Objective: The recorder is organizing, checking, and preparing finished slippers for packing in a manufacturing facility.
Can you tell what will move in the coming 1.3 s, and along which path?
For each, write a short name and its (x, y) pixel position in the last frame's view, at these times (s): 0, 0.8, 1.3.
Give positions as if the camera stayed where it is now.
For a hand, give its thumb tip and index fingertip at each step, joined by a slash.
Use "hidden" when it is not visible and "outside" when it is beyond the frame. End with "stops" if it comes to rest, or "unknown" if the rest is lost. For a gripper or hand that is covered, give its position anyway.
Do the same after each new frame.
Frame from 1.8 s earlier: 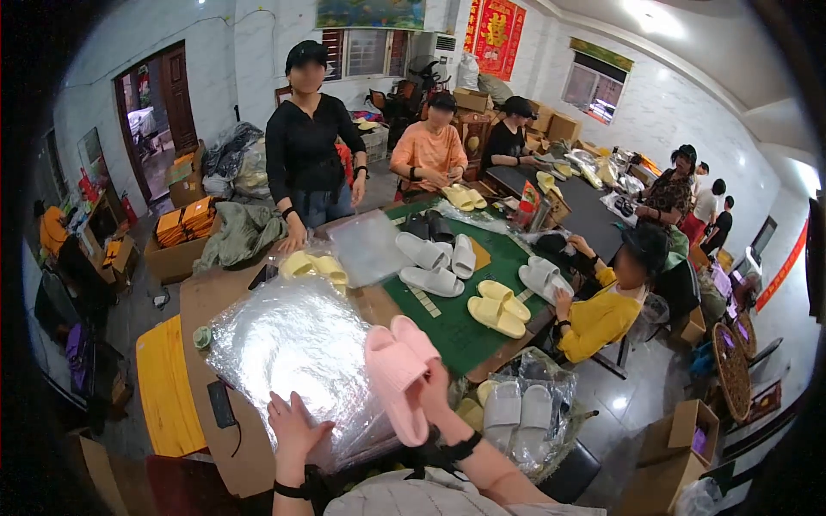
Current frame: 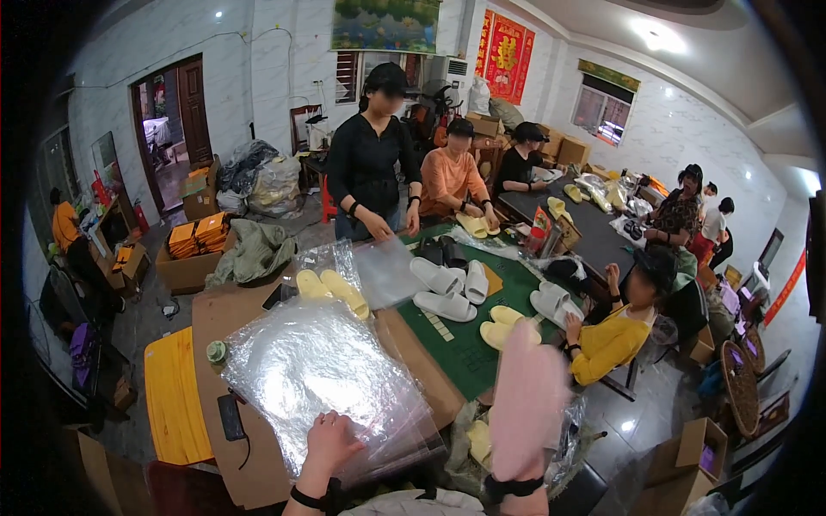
pair of pink slippers: hidden (698, 492) (507, 424)
left hand: (365, 446)/(346, 421) (366, 447)/(349, 424) (347, 418)/(348, 412)

